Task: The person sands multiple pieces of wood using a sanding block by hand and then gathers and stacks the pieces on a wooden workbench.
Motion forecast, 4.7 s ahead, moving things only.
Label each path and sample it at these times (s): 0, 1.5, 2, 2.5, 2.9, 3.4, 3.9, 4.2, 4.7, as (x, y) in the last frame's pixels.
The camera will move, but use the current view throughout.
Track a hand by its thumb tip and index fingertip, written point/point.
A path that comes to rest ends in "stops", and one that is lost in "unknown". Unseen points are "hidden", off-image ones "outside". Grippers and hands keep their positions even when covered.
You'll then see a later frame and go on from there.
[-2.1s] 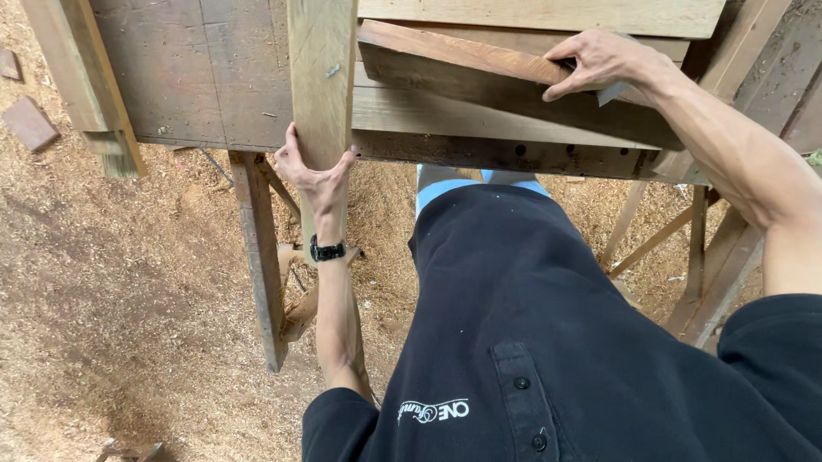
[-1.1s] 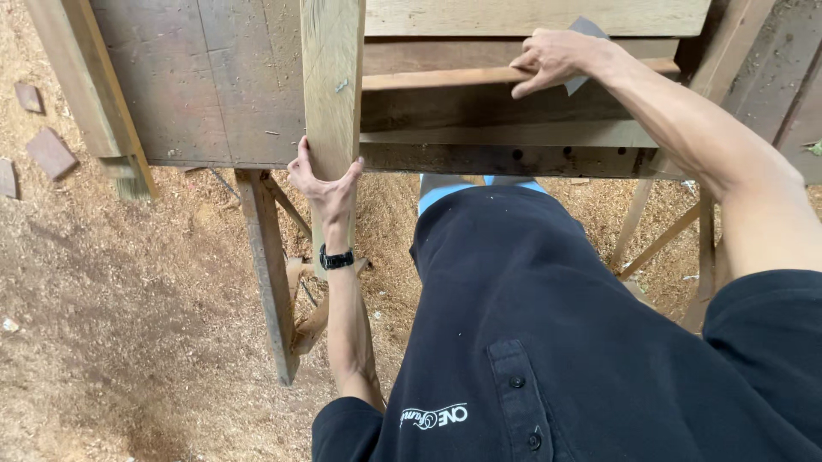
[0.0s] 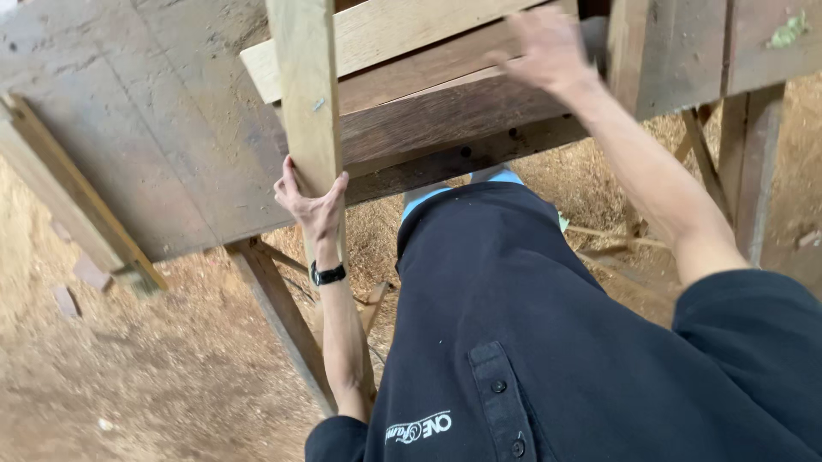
long greenish-tan plank: (308, 100) (370, 85) (380, 92) (381, 90) (379, 89) (335, 118) (265, 200) (257, 208) (266, 190)
dark sandpaper piece: (591, 41) outside outside (655, 33) (652, 65) (712, 41) (558, 7) (529, 7) (515, 44)
narrow reddish-brown wood beam: (629, 26) (629, 26) (629, 26) (629, 26) outside (688, 4) (447, 70) (426, 76) (425, 92)
left hand: (347, 176)/(284, 155) (393, 143)/(342, 125) (399, 151)/(347, 133) (402, 149)/(351, 131) (399, 152)/(347, 133) (376, 174)/(321, 169) (334, 235)/(283, 244) (335, 250)/(290, 261) (327, 234)/(279, 238)
right hand: (486, 71)/(515, 23) outside unknown

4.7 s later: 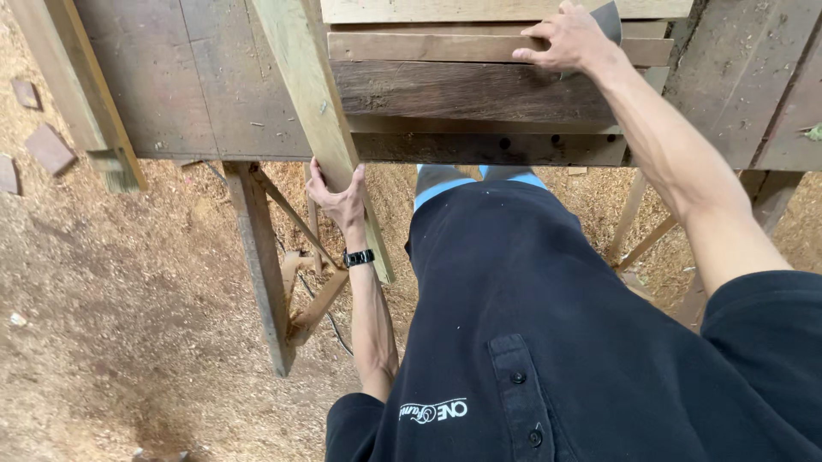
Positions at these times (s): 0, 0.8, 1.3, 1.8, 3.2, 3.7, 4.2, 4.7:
long greenish-tan plank: (313, 103) (493, 82) (507, 87) (509, 84) (494, 89) (491, 92) (502, 96) (507, 90)
dark sandpaper piece: (604, 24) (608, 101) (571, 51) (577, 25) (605, 25) (641, 31) (656, 22) (662, 5)
narrow reddish-brown wood beam: (498, 50) (464, 46) stops
left hand: (363, 166)/(311, 159) (473, 119)/(468, 53) (485, 126)/(475, 69) (486, 120)/(476, 67) (479, 121)/(469, 70) (479, 125)/(470, 75) stops
right hand: (517, 57)/(527, 31) (607, 102)/(612, 86) (548, 82)/(547, 61) (570, 45)/(558, 42) (573, 29)/(571, 32) (605, 35)/(610, 20) (619, 32)/(617, 21) (627, 20)/(619, 19)

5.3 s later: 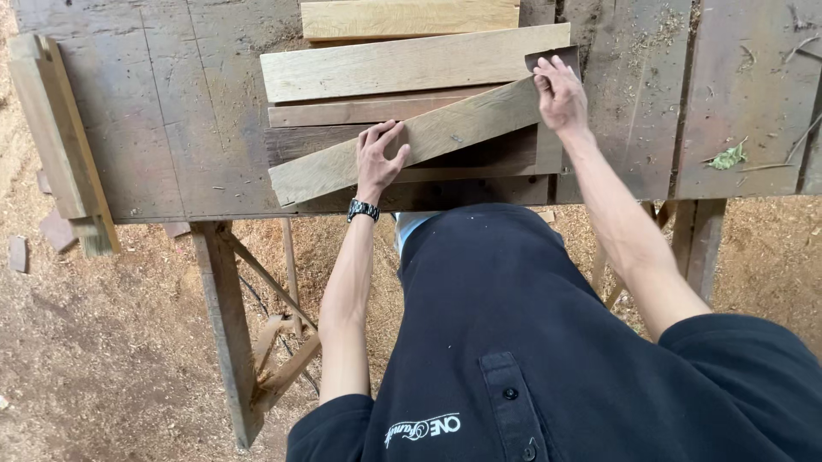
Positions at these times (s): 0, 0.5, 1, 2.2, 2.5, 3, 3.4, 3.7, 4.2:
long greenish-tan plank: (426, 136) (427, 135) (417, 138) (410, 135) (411, 135) (410, 135) (408, 137) (412, 136) (421, 138)
dark sandpaper piece: (552, 62) (558, 57) (546, 58) (530, 57) (443, 98) (479, 77) (528, 62) (421, 105) (418, 108)
left hand: (407, 150)/(401, 125) (401, 142)/(399, 124) (401, 142)/(396, 125) (398, 139)/(393, 120) (397, 138)/(391, 121) (398, 138)/(392, 120) (400, 140)/(394, 121) (403, 165)/(389, 128) (396, 178)/(375, 133)
right hand: (532, 76)/(528, 72) (541, 65)/(538, 66) (525, 69)/(522, 67) (509, 71)/(507, 68) (443, 119)/(437, 113) (463, 97)/(458, 90) (497, 73)/(498, 73) (419, 123)/(416, 115) (417, 127)/(412, 118)

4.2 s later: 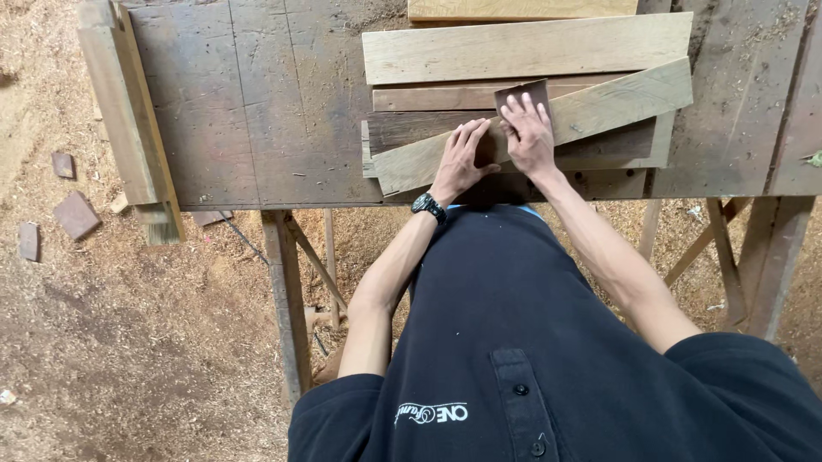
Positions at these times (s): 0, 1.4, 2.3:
long greenish-tan plank: (534, 128) (526, 151) (528, 148)
dark sandpaper piece: (521, 100) (589, 93) (522, 114)
left hand: (498, 168)/(486, 122) (490, 182)/(483, 148) (493, 181)/(486, 149)
right hand: (519, 119)/(512, 110) (564, 109)/(559, 94) (508, 134)/(508, 117)

